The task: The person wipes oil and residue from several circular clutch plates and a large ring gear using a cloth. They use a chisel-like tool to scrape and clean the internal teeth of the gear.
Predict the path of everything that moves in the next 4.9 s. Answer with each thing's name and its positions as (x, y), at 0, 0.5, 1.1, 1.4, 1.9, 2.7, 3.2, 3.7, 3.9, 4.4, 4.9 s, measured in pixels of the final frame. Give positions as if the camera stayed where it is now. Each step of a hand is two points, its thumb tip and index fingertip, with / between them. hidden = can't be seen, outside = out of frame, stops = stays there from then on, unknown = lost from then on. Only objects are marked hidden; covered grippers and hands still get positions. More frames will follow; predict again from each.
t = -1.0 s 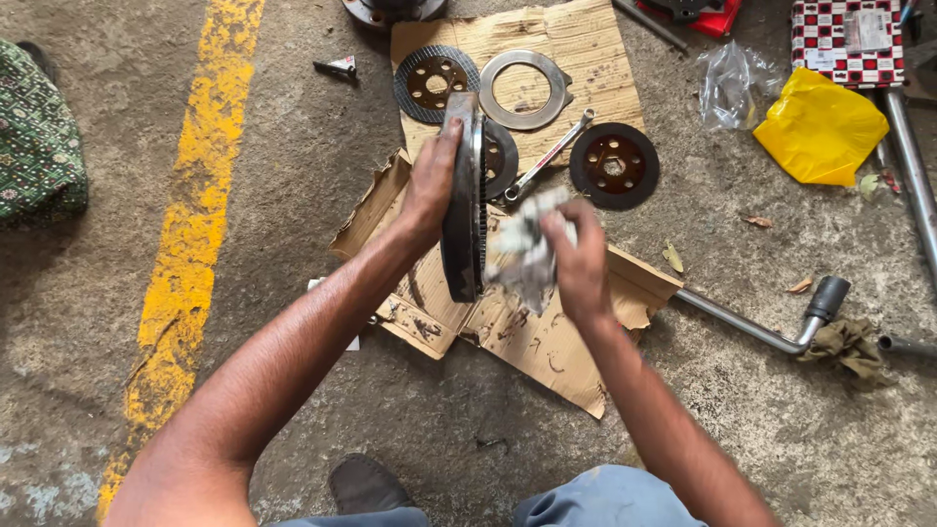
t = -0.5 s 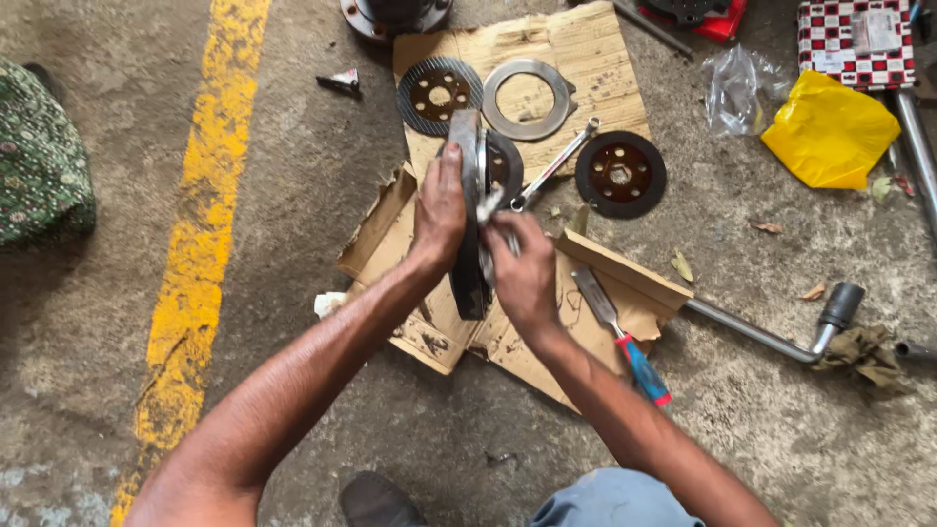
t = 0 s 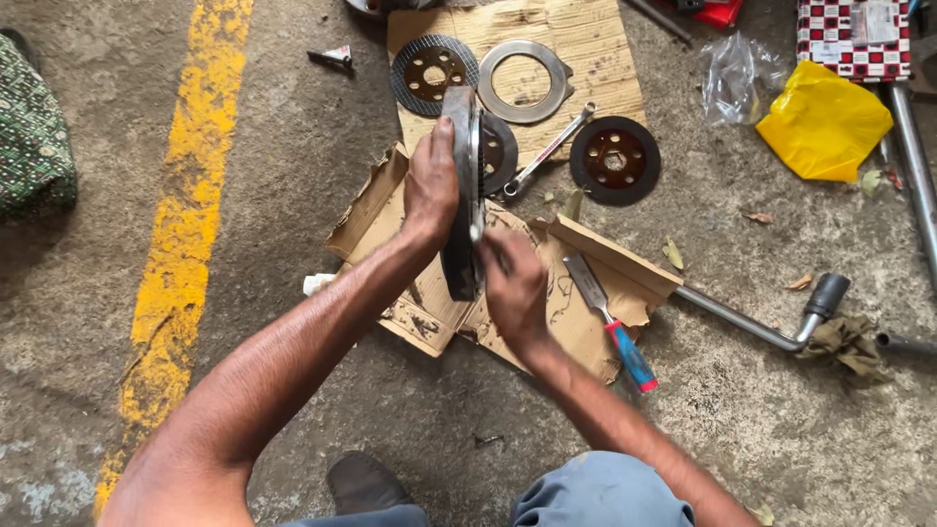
large metal ring gear: (464, 193) (461, 204) (447, 198) (448, 199) (459, 192) (468, 156) (468, 180) (486, 173) (487, 164) (502, 195) (464, 184)
stained white cloth: (480, 237) (507, 253) (478, 263) (478, 279) (487, 319) (535, 282) (482, 235) (485, 308) (524, 325) (496, 278) (467, 285)
left hand: (440, 123)/(455, 151) (447, 124)/(461, 155) (424, 157)/(436, 182) (433, 136)/(441, 154) (456, 116)/(446, 126) (470, 169)/(464, 164) (461, 129)/(461, 178) (505, 107)/(496, 155) (506, 96)/(502, 139) (502, 172)/(488, 208) (460, 105)/(481, 156)
right hand: (486, 244)/(480, 239) (519, 243)/(514, 241) (466, 275)/(462, 268) (469, 208)/(463, 203) (503, 322)/(501, 315) (542, 260)/(539, 250) (482, 243)/(482, 238) (500, 311)/(496, 303) (533, 312)/(528, 299) (506, 223)/(509, 226) (469, 238)/(466, 241)

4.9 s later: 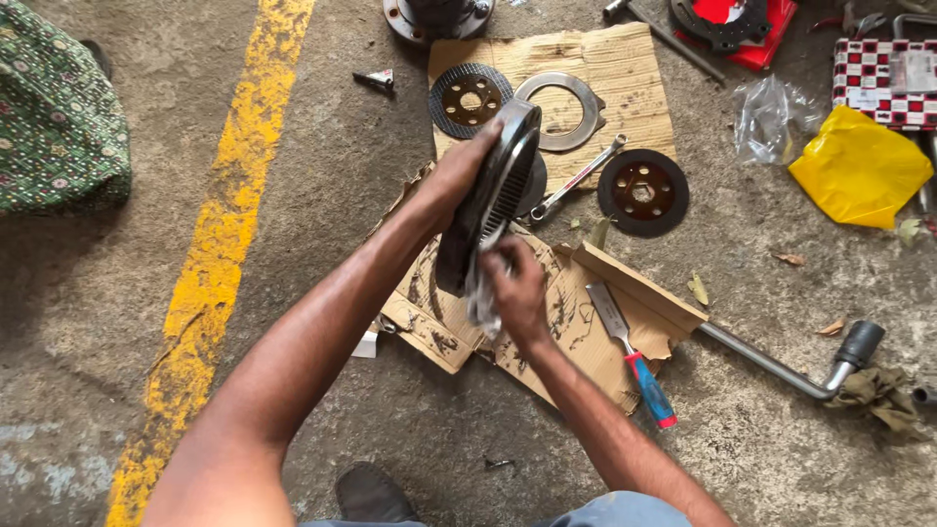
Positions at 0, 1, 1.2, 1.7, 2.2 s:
large metal ring gear: (489, 198) (496, 195) (498, 199) stops
stained white cloth: (485, 296) (576, 351) (648, 354) (812, 343) (685, 290)
left hand: (491, 122)/(508, 172) (515, 114)/(505, 156) (520, 120)/(511, 161) (522, 131)/(506, 167) (515, 147)/(511, 174)
right hand: (490, 250)/(487, 253) (592, 311)/(575, 327) (667, 304)/(637, 326) (814, 314)/(793, 256) (719, 274)/(715, 260)

